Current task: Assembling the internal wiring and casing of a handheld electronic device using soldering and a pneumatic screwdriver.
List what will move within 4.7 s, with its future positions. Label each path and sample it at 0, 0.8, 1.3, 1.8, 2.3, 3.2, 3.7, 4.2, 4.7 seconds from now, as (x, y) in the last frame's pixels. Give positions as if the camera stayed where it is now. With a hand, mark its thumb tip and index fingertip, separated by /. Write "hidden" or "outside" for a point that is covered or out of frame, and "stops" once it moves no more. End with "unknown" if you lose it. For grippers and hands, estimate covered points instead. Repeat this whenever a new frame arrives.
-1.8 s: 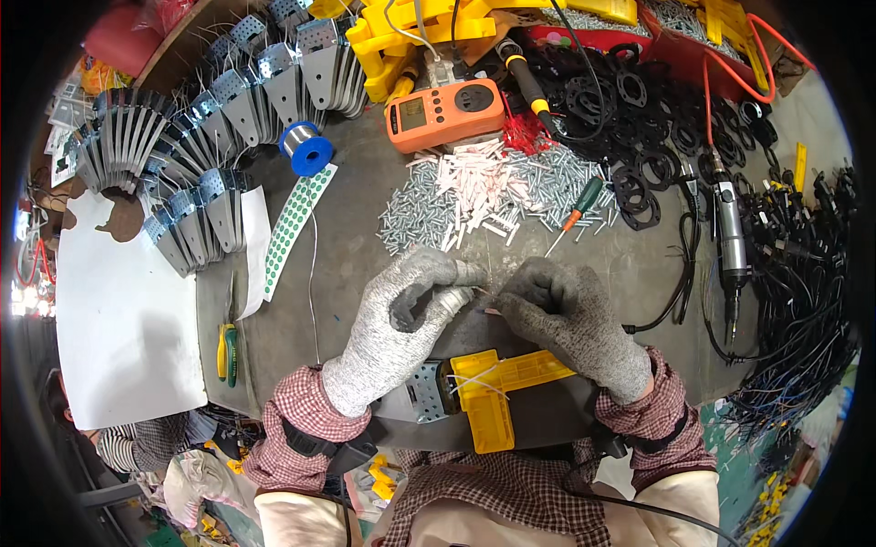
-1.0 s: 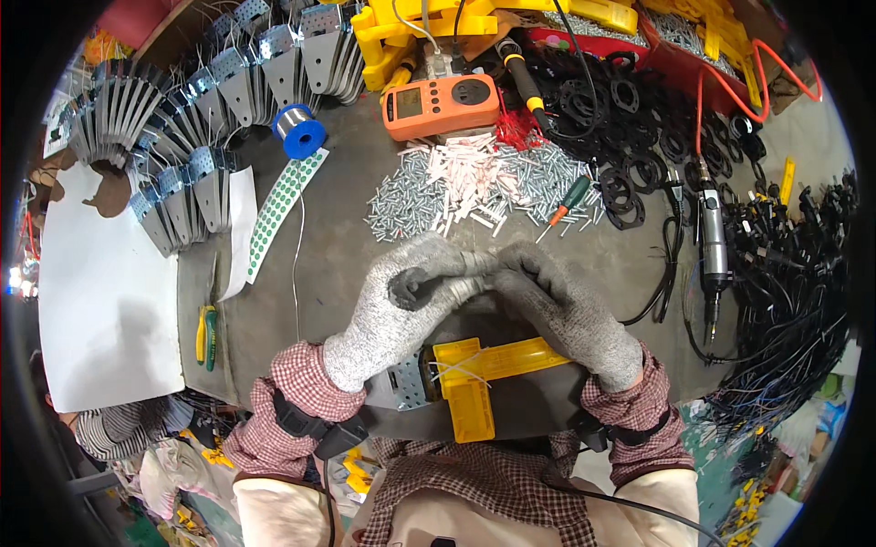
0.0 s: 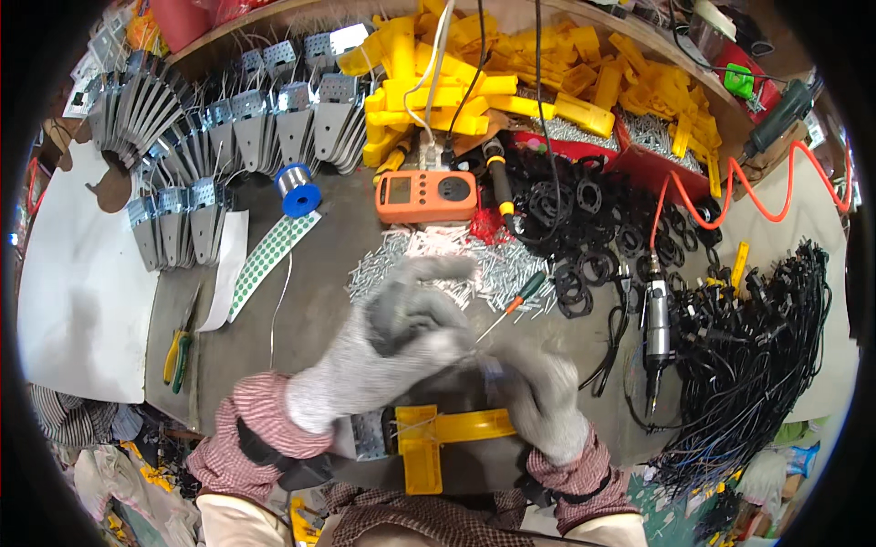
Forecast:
black power cord: (593, 379) (553, 358) (538, 360) (551, 322) (571, 323) (522, 364) (529, 357) (521, 361) (511, 367)
small red indicator light with leads: hidden hidden (446, 286) (440, 331) (454, 359) (442, 381) (436, 392) (413, 395) (414, 395)
left hand: (456, 329)/(450, 273) (466, 255)/(489, 237) (426, 324)/(447, 319) (397, 368)/(434, 362) (432, 373)/(439, 335) (420, 453)/(421, 437) (420, 411)/(416, 393) (419, 403)/(409, 368) (423, 404)/(419, 376)
right hand: (484, 384)/(477, 355) (507, 516)/(502, 521) (498, 481)/(486, 458) (488, 338)/(471, 330) (466, 340)/(462, 340) (444, 422)/(443, 405) (446, 385)/(444, 383) (446, 374)/(441, 370) (435, 395)/(436, 386)

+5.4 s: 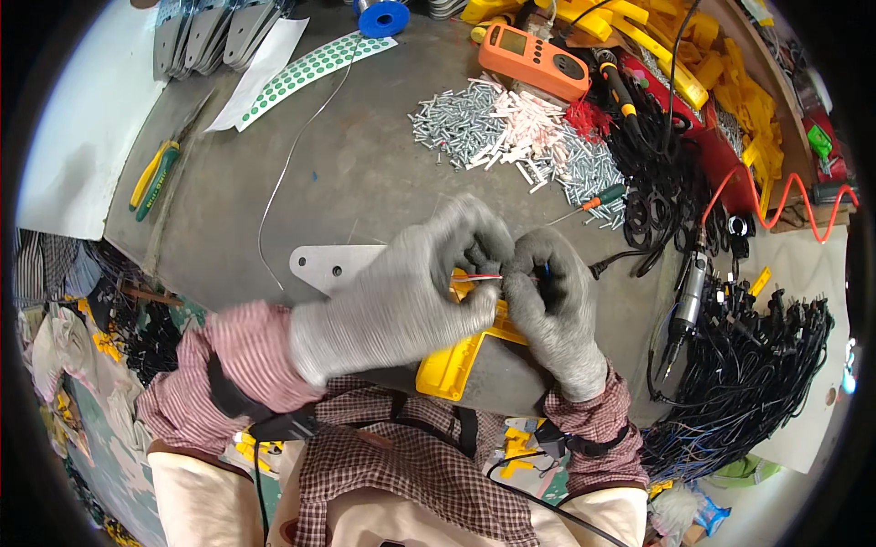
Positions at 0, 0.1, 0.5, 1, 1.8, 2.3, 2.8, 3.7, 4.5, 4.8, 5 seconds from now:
small red indicator light with leads: (476, 278) (476, 277) (475, 274) hidden hidden (476, 257) (479, 268) (502, 251) stops
left hand: (491, 294)/(504, 261) (497, 285)/(497, 251) (500, 295)/(516, 258) (492, 309)/(553, 291) (488, 285)/(502, 258) (473, 272)/(510, 229) (439, 332)/(475, 324) (469, 315)/(480, 266) (475, 301)/(479, 265) (464, 320)/(486, 298) (484, 317)/(498, 272)
right hand: (505, 280)/(508, 264) (505, 282)/(508, 265) (514, 293)/(513, 278) (506, 298)/(505, 280) (519, 305)/(517, 281) (504, 283)/(505, 254) (497, 278)/(500, 259) (516, 286)/(512, 269) (504, 311)/(505, 292) (492, 310)/(497, 291) (499, 307)/(505, 289)

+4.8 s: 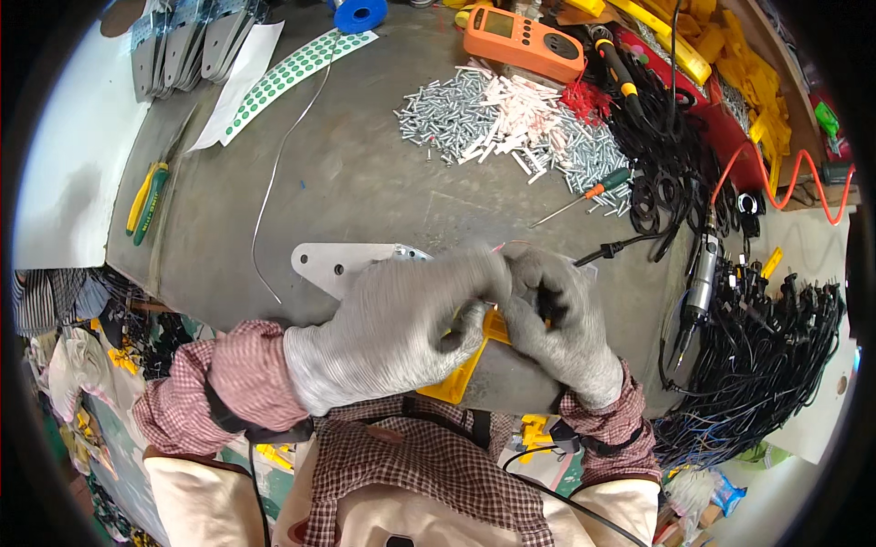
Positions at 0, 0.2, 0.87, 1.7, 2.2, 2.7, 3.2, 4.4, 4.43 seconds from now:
black power cord: (610, 249) (606, 249) (604, 247) (600, 251) (593, 261) stops
black and yellow soldering iron: (615, 66) (615, 66) (615, 66) (615, 66) (615, 66) (719, 87) (625, 182) (642, 216) (642, 217)
silver solder wire: (268, 185) (268, 185) (268, 185) (268, 185) (278, 152) (362, 100) (399, 125) (411, 210) (412, 211)
left hand: (466, 324)/(487, 301) (485, 321)/(497, 273) (493, 311)/(526, 261) (467, 322)/(506, 288) (253, 313)/(267, 292) (438, 231)/(463, 209) (476, 278)/(514, 245) (467, 337)/(527, 307) (467, 340)/(527, 307)
right hand: (495, 310)/(499, 290) (501, 307)/(506, 290) (509, 312)/(519, 278) (496, 314)/(504, 296) (524, 338)/(521, 279) (692, 72)/(694, 60) (645, 139)/(622, 156) (670, 161)/(637, 173) (670, 162)/(638, 175)

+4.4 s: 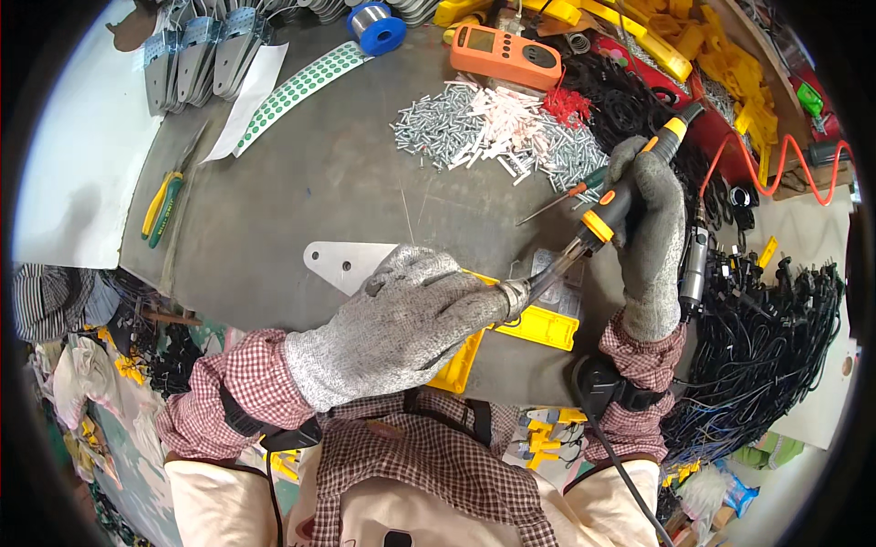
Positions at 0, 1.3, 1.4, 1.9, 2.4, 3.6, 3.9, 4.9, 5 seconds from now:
yellow T-shaped housing with metal heating plate: (478, 332) (478, 332) (478, 332) (478, 332) (478, 332) (493, 302) (485, 293) (447, 259) (456, 260)
black power cord: (578, 264) (575, 250) (567, 256) (627, 274) (609, 303) (578, 296) (576, 270) stops
black and yellow soldering iron: (615, 205) (625, 90) (593, 66) stops
silver solder wire: (407, 215) (259, 167) stops
green and orange screwdriver: (580, 187) (580, 187) (580, 187) (580, 187) (580, 187) (580, 187) (580, 187) (564, 218) (619, 246)
white insulating sleeve: hidden hidden hidden hidden (508, 285) (487, 248) (483, 226) stops
white insulating sleeve: hidden hidden hidden hidden (500, 295) (476, 312) (475, 308) (475, 293) (475, 293)
left hand: (458, 328)/(510, 293) (547, 319)/(559, 278) (546, 320)/(558, 285) (521, 294)/(529, 276) (467, 306)/(476, 281) (455, 318)/(479, 300) (451, 334)/(474, 309) (463, 336)/(455, 287) (465, 339)/(461, 286)
right hand: (638, 153)/(610, 168) (618, 95)/(624, 78) (596, 82)/(602, 60) (559, 296)/(557, 277) (531, 303)/(520, 303) (515, 249)/(521, 253) (536, 228)/(534, 217) (563, 233)/(575, 208) (598, 247)/(625, 224)

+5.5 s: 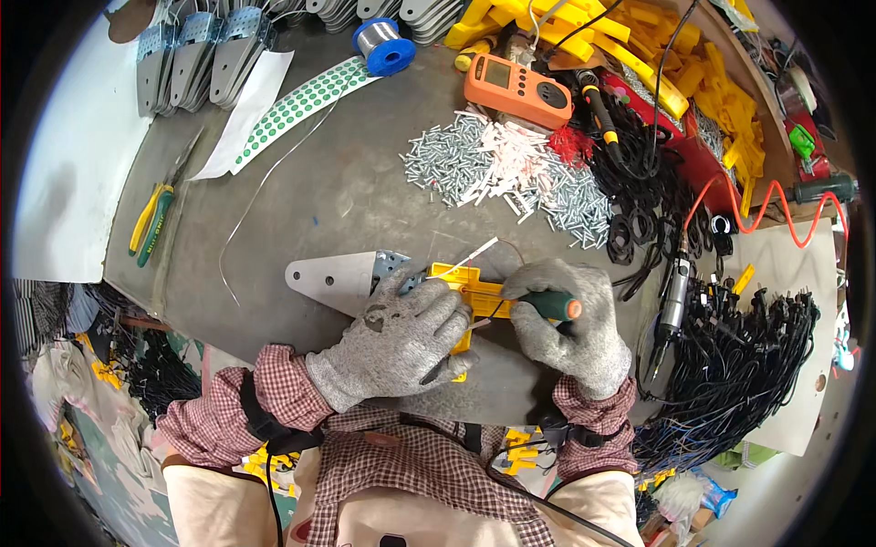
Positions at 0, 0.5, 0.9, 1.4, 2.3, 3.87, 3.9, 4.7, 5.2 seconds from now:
yellow T-shaped housing with metal heating plate: (457, 291) (454, 361) (454, 361) (458, 303) (459, 304) (453, 302) (445, 302) (444, 287) (444, 287)
black power cord: (623, 282) (623, 282) (577, 290) (551, 315) (554, 286) stops
green and orange screwdriver: (537, 304) (551, 242) (558, 205) (558, 205) (558, 205) (558, 205) (558, 205) (587, 323) (492, 326)
left hand: (463, 365)/(461, 316) (650, 299)/(691, 217) (487, 349)/(505, 271) (443, 330)/(442, 302) (446, 314)/(448, 289) (390, 353)/(416, 292) (377, 349)/(405, 296) (391, 279)/(404, 251) (394, 274)/(402, 252)
right hand: (504, 317)/(512, 286) (513, 273)/(518, 254) (578, 300)/(585, 270) (559, 327)/(557, 302) (533, 324)/(527, 301) (577, 251)/(576, 232) (581, 238)/(579, 220) (566, 317)/(594, 298) (475, 336)/(482, 315)

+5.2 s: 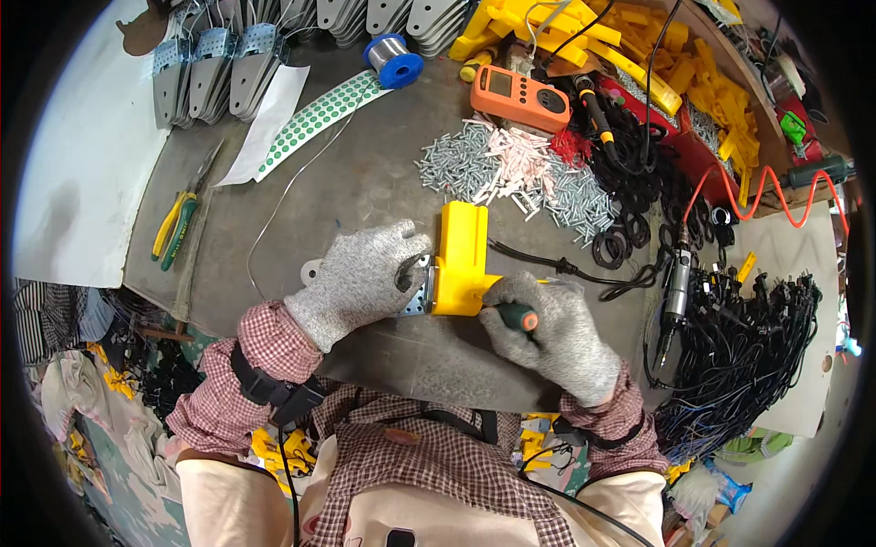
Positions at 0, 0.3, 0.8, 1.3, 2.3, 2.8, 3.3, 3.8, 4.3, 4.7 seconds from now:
yellow T-shaped housing with metal heating plate: (458, 282) (461, 313) (464, 317) (464, 317) (464, 317) (464, 317) (467, 307) (461, 300) stops
black power cord: (563, 265) (563, 265) (563, 265) (570, 270) (562, 269) (562, 269) (569, 290) (573, 291) (597, 296) (595, 298)
black and yellow soldering iron: (595, 114) (595, 114) (595, 114) (750, 321) (602, 341) (598, 341) (711, 307) (500, 264) (485, 269) (516, 284)
green and orange screwdriver: (505, 312) (600, 250) (551, 207) stops
left hand: (411, 271)/(419, 250) (385, 352)/(415, 342) (463, 322)/(479, 286) (463, 285)/(465, 269) (465, 291)/(469, 265) (466, 289)/(469, 272) (449, 357)/(483, 327) (447, 365)/(481, 350) (437, 363)/(473, 350) (439, 357)/(471, 342)
right hand: (490, 322)/(496, 303) (599, 255)/(598, 230) (561, 172)/(578, 144) (694, 273)/(706, 269) (594, 343)/(604, 326) (584, 346)/(588, 329) (721, 327)/(715, 303) (472, 310)/(485, 266) (484, 306)/(474, 279) (514, 303)/(500, 291)

